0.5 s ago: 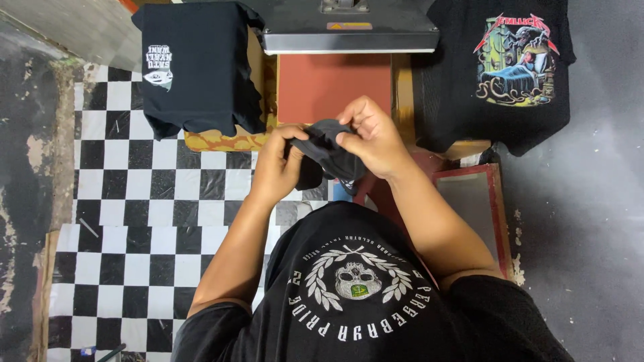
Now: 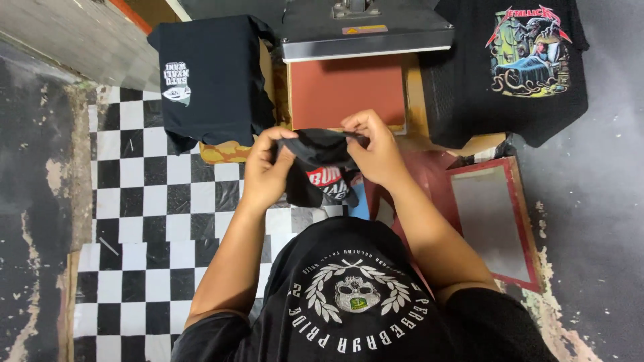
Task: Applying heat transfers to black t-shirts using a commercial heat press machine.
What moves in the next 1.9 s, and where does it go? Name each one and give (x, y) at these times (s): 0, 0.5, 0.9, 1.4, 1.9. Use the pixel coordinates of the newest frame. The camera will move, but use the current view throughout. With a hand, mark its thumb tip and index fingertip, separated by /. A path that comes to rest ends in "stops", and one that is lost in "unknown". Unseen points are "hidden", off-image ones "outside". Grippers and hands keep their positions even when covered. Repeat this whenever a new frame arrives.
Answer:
black garment with red and white print: (320, 167) (302, 156) (318, 151) (319, 139) (309, 142)
left hand: (294, 145)/(294, 135) (294, 116)/(292, 115) (278, 117)/(285, 127) (287, 101)/(295, 85) (273, 111)/(269, 103)
right hand: (348, 142)/(350, 128) (318, 141)/(322, 133) (341, 111)/(337, 115) (341, 112)/(355, 88) (352, 103)/(351, 112)

